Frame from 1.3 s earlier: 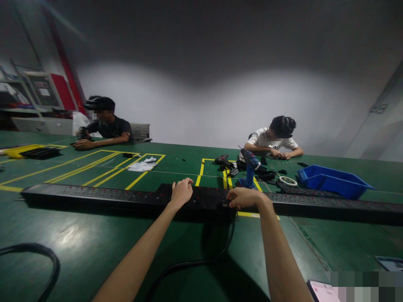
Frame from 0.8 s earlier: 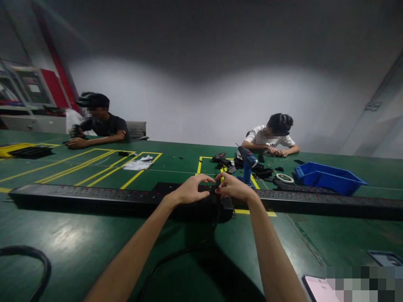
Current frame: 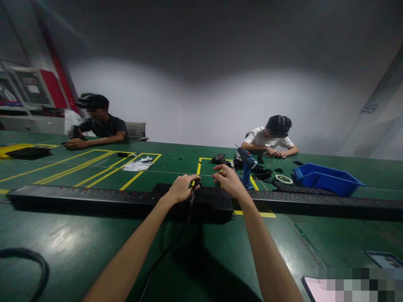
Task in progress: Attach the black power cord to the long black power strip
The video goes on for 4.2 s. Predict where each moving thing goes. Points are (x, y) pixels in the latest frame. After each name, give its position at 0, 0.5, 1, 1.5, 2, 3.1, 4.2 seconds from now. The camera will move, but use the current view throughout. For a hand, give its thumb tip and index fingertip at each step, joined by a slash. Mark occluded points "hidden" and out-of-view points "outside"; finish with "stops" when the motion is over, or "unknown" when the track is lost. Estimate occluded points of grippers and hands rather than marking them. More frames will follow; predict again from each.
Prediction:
black power cord: (170, 247) (170, 245) (173, 247) (172, 247) (172, 248) (179, 240) (180, 247)
left hand: (199, 185)/(202, 178) (199, 187)/(200, 180) (199, 189)/(200, 182) (198, 189)/(201, 183) (195, 188)/(200, 183) (211, 179)/(208, 181) unknown
right hand: (216, 175)/(213, 169) (220, 176)/(216, 173) (217, 180)/(214, 178) (216, 184)/(212, 183) (210, 192)/(204, 191) (197, 207)/(198, 200) (195, 200)/(199, 197)

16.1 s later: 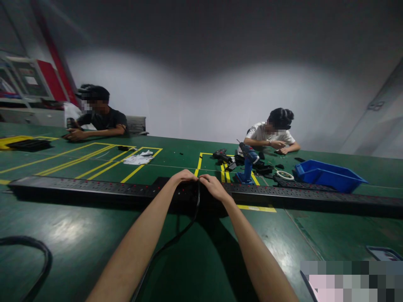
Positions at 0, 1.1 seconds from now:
right hand: (201, 179)/(198, 178) (199, 187)/(196, 180)

